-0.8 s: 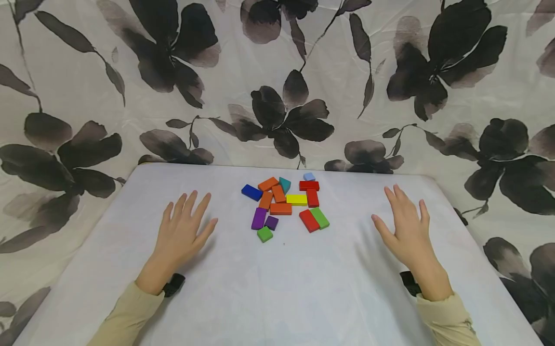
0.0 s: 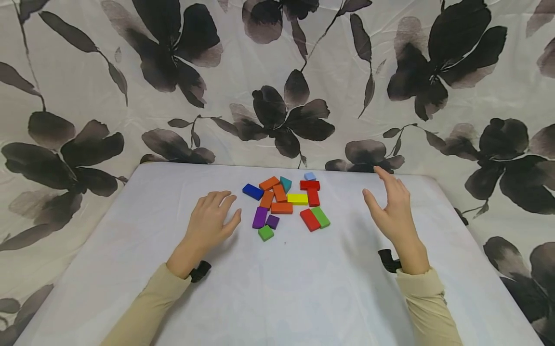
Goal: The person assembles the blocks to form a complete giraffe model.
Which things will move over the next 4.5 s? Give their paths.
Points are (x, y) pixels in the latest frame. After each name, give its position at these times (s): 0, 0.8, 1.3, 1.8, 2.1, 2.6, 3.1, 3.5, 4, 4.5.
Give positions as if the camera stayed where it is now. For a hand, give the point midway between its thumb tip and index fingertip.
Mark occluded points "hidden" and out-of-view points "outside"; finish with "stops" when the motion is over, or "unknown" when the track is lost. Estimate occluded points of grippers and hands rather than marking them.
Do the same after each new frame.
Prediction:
red rectangular block: (310, 220) (310, 220) (312, 221) (311, 223) (306, 229) (299, 247) (280, 265) (268, 272) (265, 276) (264, 277)
left hand: (231, 204) (299, 217) (306, 223) (301, 231) (297, 236) (287, 251) (263, 265) (257, 277) stops
right hand: (361, 180) (322, 190) (313, 214) (311, 218) (311, 219) (311, 219) (311, 219) (311, 219) (313, 220) (317, 225)

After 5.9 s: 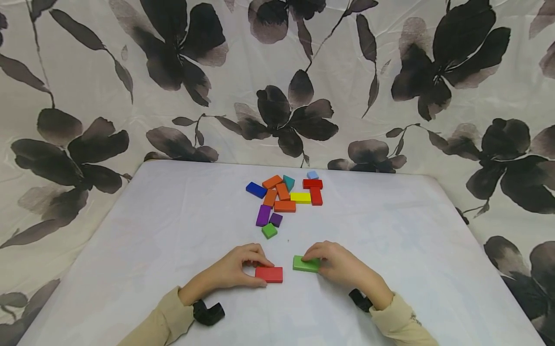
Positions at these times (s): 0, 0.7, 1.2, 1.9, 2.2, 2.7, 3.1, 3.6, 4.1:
green rectangular block: (306, 264) (297, 275) stops
purple rectangular block: (263, 215) (263, 215) (263, 215) (263, 215) (263, 215) (263, 215) (264, 213) (264, 213) (246, 215)
left hand: (264, 274) (263, 274) (265, 275) (265, 275) (263, 265) (255, 212) (260, 212) (259, 211) (241, 214)
right hand: (302, 262) (292, 274) stops

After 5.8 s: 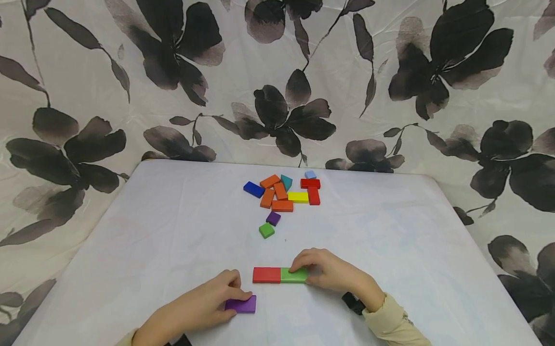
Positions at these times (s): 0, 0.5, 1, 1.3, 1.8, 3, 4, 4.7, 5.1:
purple rectangular block: (241, 304) (264, 295) (268, 290) (268, 289) (267, 289) (270, 291) (272, 283) stops
left hand: (238, 304) (260, 296) (263, 287) (262, 285) (259, 280) (263, 283) (265, 275) stops
right hand: (289, 274) (291, 273) (291, 273) (292, 273) (291, 273) (293, 275) (294, 268) (293, 268) (293, 246)

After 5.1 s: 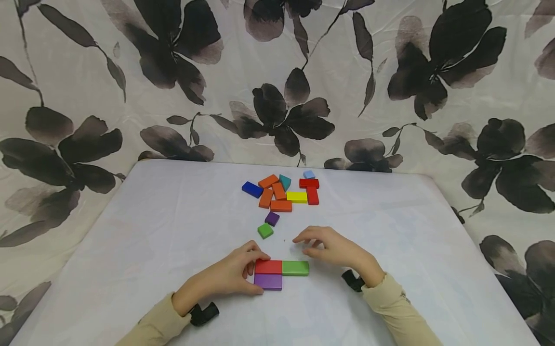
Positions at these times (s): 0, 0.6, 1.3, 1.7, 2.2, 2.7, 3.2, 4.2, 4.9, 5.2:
orange rectangular block: (281, 206) (279, 205) (296, 213) (297, 213) (309, 218) (323, 229) (318, 258) (296, 283) stops
right hand: (290, 246) (277, 212) (292, 220) (290, 214) (301, 218) (315, 227) (310, 259) (288, 283) (287, 281) (284, 275)

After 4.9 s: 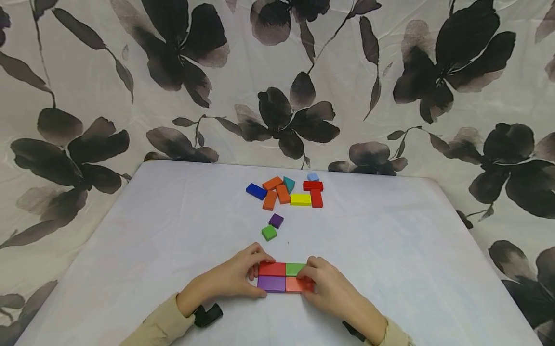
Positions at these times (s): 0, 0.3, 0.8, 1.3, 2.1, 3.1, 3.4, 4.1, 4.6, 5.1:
red rectangular block: (317, 199) (317, 199) (317, 199) (317, 199) (316, 197) (320, 208) (323, 221) (323, 232) (325, 231) (323, 250)
right hand: (292, 284) (288, 277) (288, 278) (286, 268) (304, 196) (308, 214) (312, 228) (312, 232) (315, 232) (311, 251)

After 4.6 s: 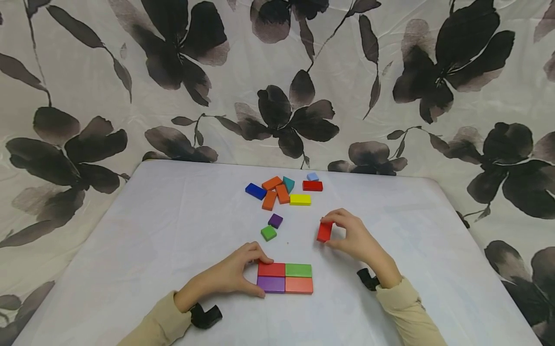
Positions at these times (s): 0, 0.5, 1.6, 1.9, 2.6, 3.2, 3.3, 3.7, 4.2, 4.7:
red rectangular block: (324, 231) (323, 249) (307, 321) (308, 313) (308, 309) (311, 313) stops
right hand: (314, 231) (311, 251) (292, 328) (292, 320) (292, 300) stops

